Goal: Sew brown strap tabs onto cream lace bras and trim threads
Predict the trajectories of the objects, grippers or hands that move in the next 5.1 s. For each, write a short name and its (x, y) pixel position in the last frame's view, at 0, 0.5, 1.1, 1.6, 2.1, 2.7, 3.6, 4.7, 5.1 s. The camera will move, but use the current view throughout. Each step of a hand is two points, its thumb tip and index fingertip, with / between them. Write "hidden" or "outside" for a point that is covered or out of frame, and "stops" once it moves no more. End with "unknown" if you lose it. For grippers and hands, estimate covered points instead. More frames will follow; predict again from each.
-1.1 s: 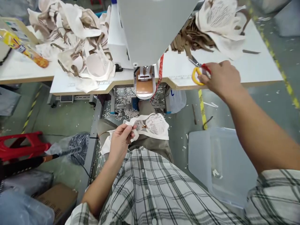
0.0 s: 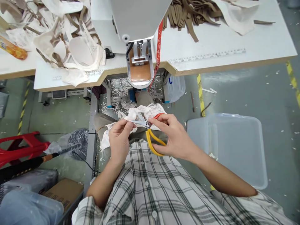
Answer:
cream lace bra: (142, 115) (140, 114) (146, 114) (146, 115) (145, 117) (144, 117) (131, 108) (137, 102) (140, 102)
red and yellow scissors: (151, 129) (151, 126) (152, 126) (152, 128) (151, 130) (178, 100) (201, 35) stops
thread snips on red ribbon: hidden hidden hidden hidden hidden hidden (171, 90) (137, 106) (134, 106)
left hand: (132, 121)/(132, 119) (133, 121)/(133, 119) (137, 121)/(136, 120) (139, 124)/(137, 124) (136, 124)/(134, 125) (127, 121)/(124, 121) (111, 100)/(114, 102) (121, 102)/(121, 101) (122, 102)/(122, 101)
right hand: (153, 141)/(146, 118) (146, 134)/(143, 115) (147, 131)/(143, 114) (147, 133)/(144, 117) (147, 134)/(144, 119) (174, 106)/(175, 90) (174, 71)/(168, 76) (129, 110)/(132, 121) (130, 111)/(135, 118)

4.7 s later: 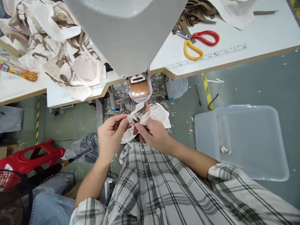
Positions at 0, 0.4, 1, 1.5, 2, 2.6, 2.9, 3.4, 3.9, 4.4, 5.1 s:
cream lace bra: (141, 117) (143, 116) (144, 116) (142, 118) (145, 115) (145, 125) (144, 123) (142, 122) (139, 119) (139, 118) (137, 122)
thread snips on red ribbon: (142, 120) (139, 120) (140, 121) (147, 121) (143, 122) (167, 106) (201, 88) (176, 106) (141, 120) (138, 122) (145, 115)
left hand: (127, 119)/(126, 117) (127, 119)/(127, 116) (133, 121)/(132, 119) (133, 122)/(133, 121) (137, 125)/(138, 127) (131, 121)/(130, 121) (128, 125)/(128, 125) (124, 123)/(124, 121) (126, 124)/(125, 120) stops
right hand: (135, 125)/(138, 133) (135, 125)/(141, 131) (138, 124)/(144, 129) (141, 124)/(140, 122) (142, 123)/(143, 124) (157, 112)/(160, 113) (193, 93)/(191, 87) (165, 112)/(166, 112) (134, 123)/(136, 126) (133, 126)/(135, 131) (138, 119)/(139, 120)

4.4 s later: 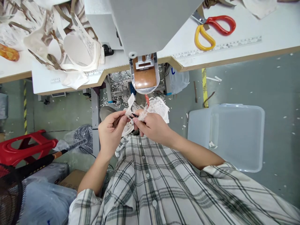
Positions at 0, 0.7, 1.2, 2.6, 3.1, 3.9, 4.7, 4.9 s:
cream lace bra: (141, 111) (137, 116) (138, 108) (138, 120) (138, 115) (141, 115) (149, 119) (142, 122)
thread snips on red ribbon: (139, 116) (146, 108) (137, 113) (140, 110) (140, 117) (138, 118) hidden hidden
left hand: (126, 117)/(124, 112) (126, 116)/(124, 114) (130, 119)/(131, 114) (131, 119)/(129, 116) (130, 119)/(128, 116) (131, 121)/(129, 119) (137, 121)/(133, 119) (142, 133)/(146, 111)
right hand: (133, 119)/(135, 125) (140, 112)/(139, 113) (135, 115)/(143, 119) (133, 121)/(134, 115) (137, 122)/(147, 128) (134, 123)/(142, 129) (158, 102)/(158, 109) (160, 104)/(155, 112)

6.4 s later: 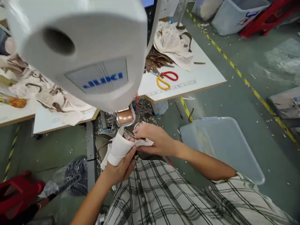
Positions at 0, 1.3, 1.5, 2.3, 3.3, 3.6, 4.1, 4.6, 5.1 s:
cream lace bra: (125, 144) (131, 145) (130, 145) (128, 145) (132, 143) (132, 143) (131, 142) stops
thread snips on red ribbon: hidden hidden hidden (179, 124) (127, 154) (128, 154) (128, 155) (126, 157) (130, 150)
left hand: (132, 158)/(135, 145) (125, 148)/(131, 154) (124, 149)/(129, 155) (120, 150)/(122, 151) (122, 152)/(124, 150) (123, 152)/(126, 153) (126, 154)/(127, 158) (125, 155)/(127, 159) (126, 151)/(126, 147)

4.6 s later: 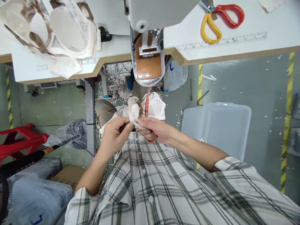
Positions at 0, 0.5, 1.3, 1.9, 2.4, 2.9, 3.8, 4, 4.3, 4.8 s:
thread snips on red ribbon: (141, 125) (143, 117) (172, 95) (153, 110) (134, 121) (134, 119) (136, 123) stops
left hand: (132, 124)/(132, 128) (133, 119)/(132, 115) (144, 118)/(141, 124) (124, 113)/(123, 117) (126, 117)/(129, 114) (127, 118)/(130, 118) (130, 122)/(129, 128) (129, 123)/(128, 128) (130, 123)/(131, 124) (131, 125)/(130, 129)
right hand: (136, 120)/(141, 129) (140, 124)/(138, 115) (161, 97)/(156, 100) (152, 112)/(149, 114) (137, 115)/(132, 129) (136, 114)/(135, 127) (133, 117)/(136, 128) (134, 119)/(138, 129) (134, 119)/(138, 130) (133, 121)/(136, 131)

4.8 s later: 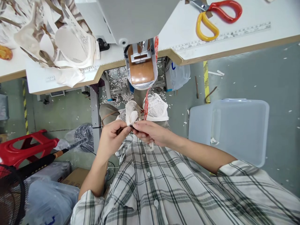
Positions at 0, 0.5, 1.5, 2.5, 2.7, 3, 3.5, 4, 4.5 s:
cream lace bra: (142, 111) (141, 112) (142, 112) (136, 112) (136, 113) (132, 118) (131, 115) (133, 114) (136, 112)
thread snips on red ribbon: (135, 128) (137, 128) (134, 128) (138, 121) (140, 122) (150, 109) (136, 125) (137, 124) (136, 122)
left hand: (130, 128)/(130, 132) (129, 127)/(130, 126) (130, 127)/(130, 131) (129, 128)/(126, 119) (129, 127)/(130, 125) (123, 121)/(126, 127) (122, 122)/(126, 127) (123, 122)/(126, 126) (125, 122)/(127, 127)
right hand: (131, 124)/(135, 134) (135, 123)/(137, 134) (131, 123)/(136, 134) (134, 125)/(132, 122) (133, 124)/(133, 123) (141, 112)/(142, 107) (132, 126)/(128, 123) (132, 125)/(129, 122) (132, 121)/(131, 122)

